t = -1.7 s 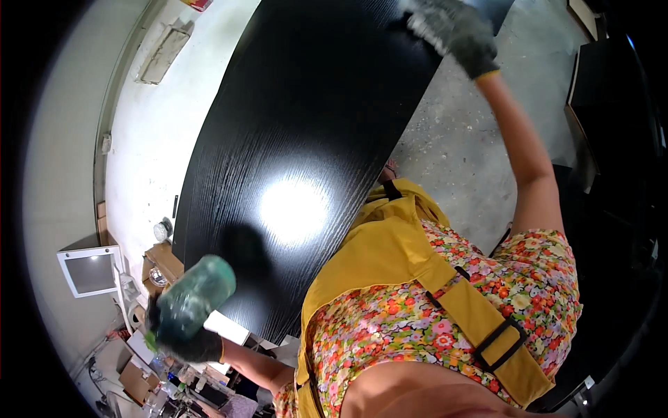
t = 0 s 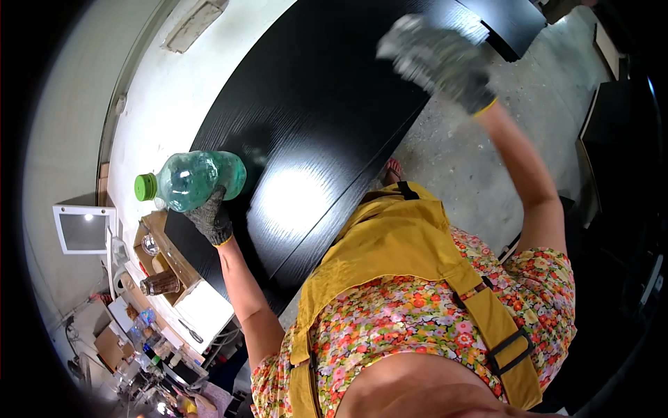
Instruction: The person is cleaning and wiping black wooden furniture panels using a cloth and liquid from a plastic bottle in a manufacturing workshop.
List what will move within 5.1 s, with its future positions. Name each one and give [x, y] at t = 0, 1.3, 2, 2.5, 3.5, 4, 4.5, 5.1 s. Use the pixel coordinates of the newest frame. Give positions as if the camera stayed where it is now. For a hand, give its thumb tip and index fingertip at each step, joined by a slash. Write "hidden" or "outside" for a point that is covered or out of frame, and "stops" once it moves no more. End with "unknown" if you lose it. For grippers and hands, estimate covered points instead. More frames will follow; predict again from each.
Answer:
green plastic bottle: [194, 180] [411, 159] [225, 136] [208, 163] [213, 167] [230, 166] [221, 172] [213, 173]
crumpled grey-white cloth: [407, 50] [408, 42] [416, 68] [404, 73] [348, 91] outside outside outside
left hand: [215, 185]/[194, 173] [391, 164]/[413, 154] [251, 159]/[230, 141] [241, 166]/[215, 151] [245, 169]/[217, 155] [266, 172]/[226, 155] [258, 170]/[206, 165] [244, 167]/[210, 162]
right hand: [411, 67]/[398, 47] [423, 63]/[411, 41] [437, 81]/[409, 63] [412, 75]/[405, 63] [363, 118]/[352, 100] outside outside outside

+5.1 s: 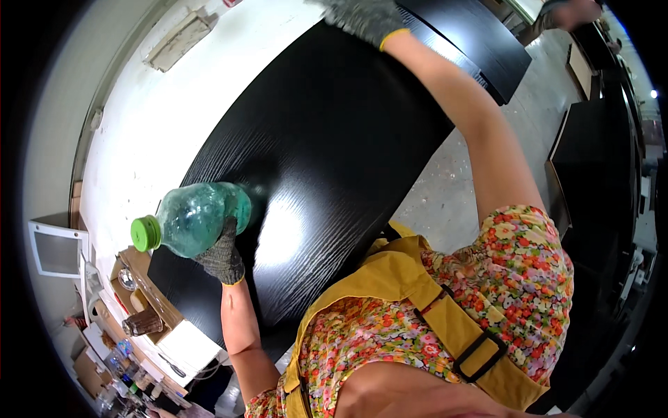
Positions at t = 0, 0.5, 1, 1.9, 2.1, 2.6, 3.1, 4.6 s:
green plastic bottle: [196, 218] [190, 204] [185, 223] [232, 363] [233, 361] [241, 350] [246, 352] [226, 377]
crumpled grey-white cloth: [334, 10] [377, 114] [396, 46] [198, 197] [245, 305] [185, 211] [185, 224] [327, 232]
left hand: [225, 214]/[192, 207] [217, 203]/[188, 194] [217, 232]/[206, 223] [249, 356]/[236, 357] [246, 354]/[230, 360] [263, 341]/[238, 351] [267, 343]/[243, 350] [242, 368]/[226, 367]
right hand: [330, 9]/outside [382, 126]/[367, 111] [388, 33]/[383, 17] [207, 203]/[190, 199] [253, 299]/[241, 305] [175, 210]/[153, 208] [180, 221]/[160, 221] [349, 238]/[333, 226]

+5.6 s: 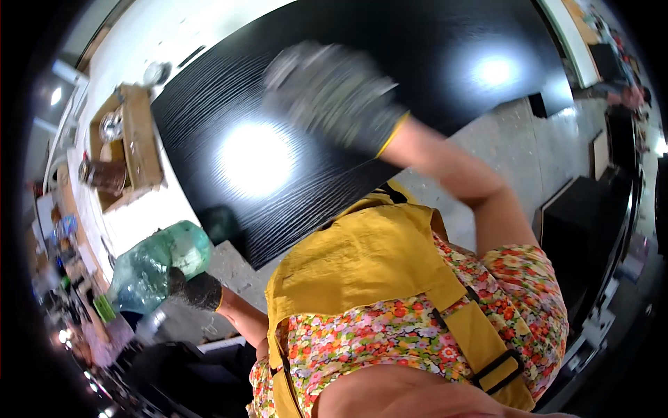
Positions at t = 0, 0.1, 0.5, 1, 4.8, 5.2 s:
green plastic bottle: [155, 269] [154, 269] [151, 262] [160, 268] [157, 176] [156, 189]
crumpled grey-white cloth: [290, 84] [264, 170] [534, 55] [208, 174] [502, 78] [353, 112]
left hand: [168, 270]/[155, 261] [170, 271]/[153, 264] [179, 256]/[157, 259] [179, 264]/[159, 259] [169, 193]/[169, 183] [174, 204]/[151, 185]
right hand: [309, 74]/[309, 56] [285, 161]/[270, 142] [530, 53]/[533, 38] [216, 183]/[205, 187] [493, 83]/[497, 67] [353, 141]/[335, 110]

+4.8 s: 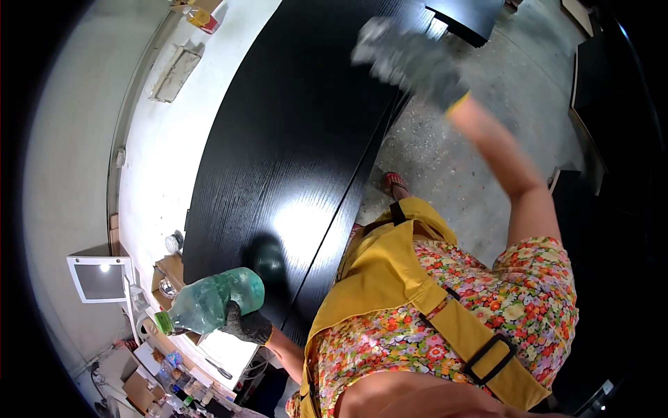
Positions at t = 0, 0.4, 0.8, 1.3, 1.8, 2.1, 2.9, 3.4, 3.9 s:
green plastic bottle: [213, 301] [219, 309] [246, 351] [259, 359] [256, 356] [241, 324] [230, 317] stops
crumpled grey-white cloth: [376, 50] [296, 184] [299, 0] [297, 307] [198, 202] [291, 318] [257, 86] [274, 243] [299, 255]
left hand: [229, 306]/[225, 300] [237, 311]/[216, 307] [262, 344]/[248, 346] [276, 348]/[260, 358] [269, 341]/[256, 351] [244, 311]/[238, 323] [267, 322]/[261, 334] [242, 338]/[222, 338] [320, 254]/[276, 234]
right hand: [375, 62]/[363, 47] [311, 203]/[283, 193] [297, 0]/outside [307, 307]/[288, 316] [199, 199]/[183, 202] [289, 305]/[281, 319] [266, 96]/[247, 98] [281, 241]/[266, 235] [242, 229]/[225, 227]

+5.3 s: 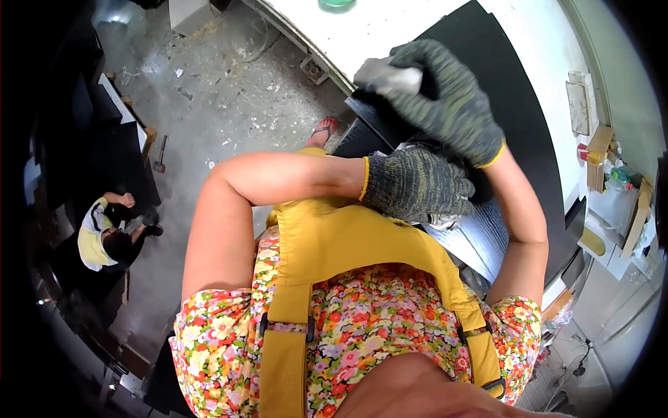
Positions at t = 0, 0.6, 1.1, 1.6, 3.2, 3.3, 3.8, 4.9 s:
crumpled grey-white cloth: [436, 199] [431, 176] [430, 178] [436, 173] [428, 137] [429, 137] [476, 186] [535, 235]
small grey sanding pad: [386, 77] [413, 41] [429, 23] hidden hidden hidden hidden hidden
left hand: [432, 194]/[454, 187] [430, 216]/[461, 210] [428, 218]/[455, 212] [425, 179]/[450, 152] [419, 133]/[457, 121] [420, 134]/[458, 123] [468, 180]/[499, 182] [532, 236]/[549, 231]
right hand: [390, 95]/[397, 59] [473, 7]/[480, 9] [435, 36]/[435, 25] [513, 84]/[518, 69] [537, 126]/[541, 120] [545, 148]/[552, 141] [544, 155]/[542, 156] [565, 261]/[565, 254]

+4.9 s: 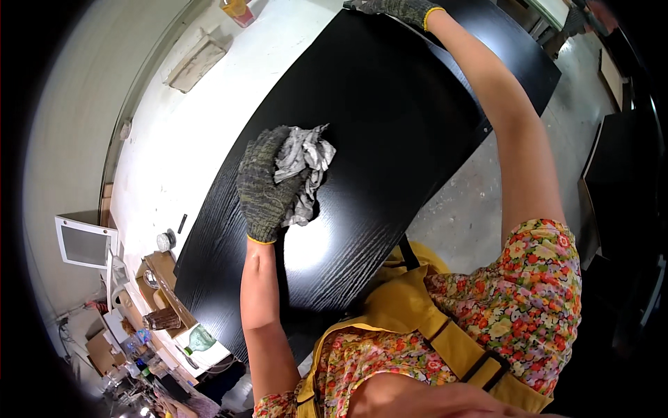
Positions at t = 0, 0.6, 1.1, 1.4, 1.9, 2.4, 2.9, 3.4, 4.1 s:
crumpled grey-white cloth: [303, 167] [290, 162] [281, 170] [282, 167] [280, 168] [286, 157] [248, 243] [267, 232] [268, 243]
small grey sanding pad: hidden [495, 105] [491, 116] [489, 122] [409, 201] [458, 156] [440, 168] [413, 188] hidden
left hand: [307, 169]/[290, 134] [293, 160]/[274, 132] [283, 167]/[265, 139] [283, 165]/[266, 136] [284, 165]/[265, 137] [286, 156]/[267, 129] [249, 243]/[228, 221] [262, 216]/[235, 193] [260, 222]/[233, 197]
right hand: [357, 7]/[356, 3] [515, 113]/[504, 101] [426, 65]/[417, 56] [501, 135]/[492, 116] [412, 224]/[406, 213] [448, 166]/[450, 153] [437, 178]/[433, 158] [428, 197]/[412, 185] [301, 328]/[290, 323]

